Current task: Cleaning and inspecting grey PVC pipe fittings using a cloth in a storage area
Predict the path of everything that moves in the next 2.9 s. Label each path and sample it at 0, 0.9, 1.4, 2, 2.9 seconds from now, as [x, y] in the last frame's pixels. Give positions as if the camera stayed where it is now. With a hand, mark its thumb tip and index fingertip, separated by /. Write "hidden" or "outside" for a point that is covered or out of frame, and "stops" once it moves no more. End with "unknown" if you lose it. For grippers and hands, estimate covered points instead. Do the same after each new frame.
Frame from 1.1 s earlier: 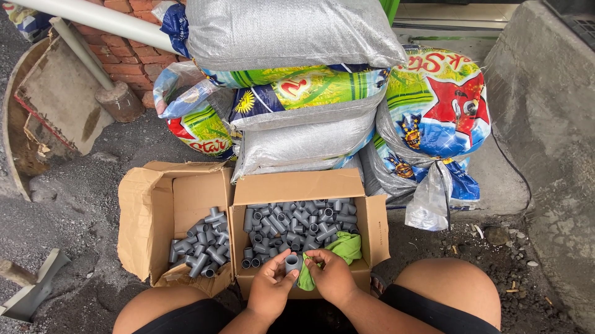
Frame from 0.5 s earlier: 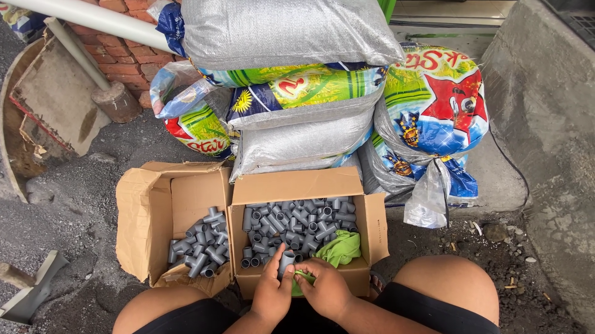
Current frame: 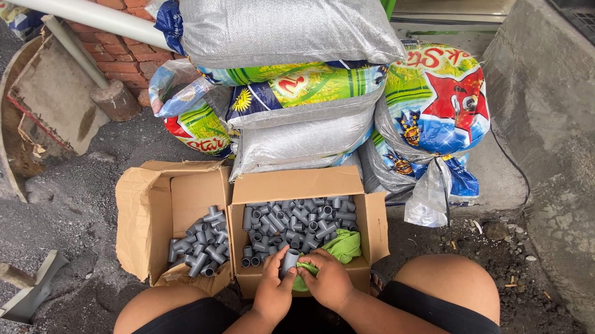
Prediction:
grey PVC tee fitting: [290, 262] [285, 252] [296, 250] stops
left hand: [292, 268]/[288, 246] [291, 258]/[278, 242] [298, 253]/[284, 237] [302, 251]/[288, 234] [300, 251]/[285, 232]
right hand: [300, 268]/[299, 260] [300, 267]/[296, 255] [314, 247]/[315, 237] [312, 247]/[310, 237] [310, 255]/[310, 245]

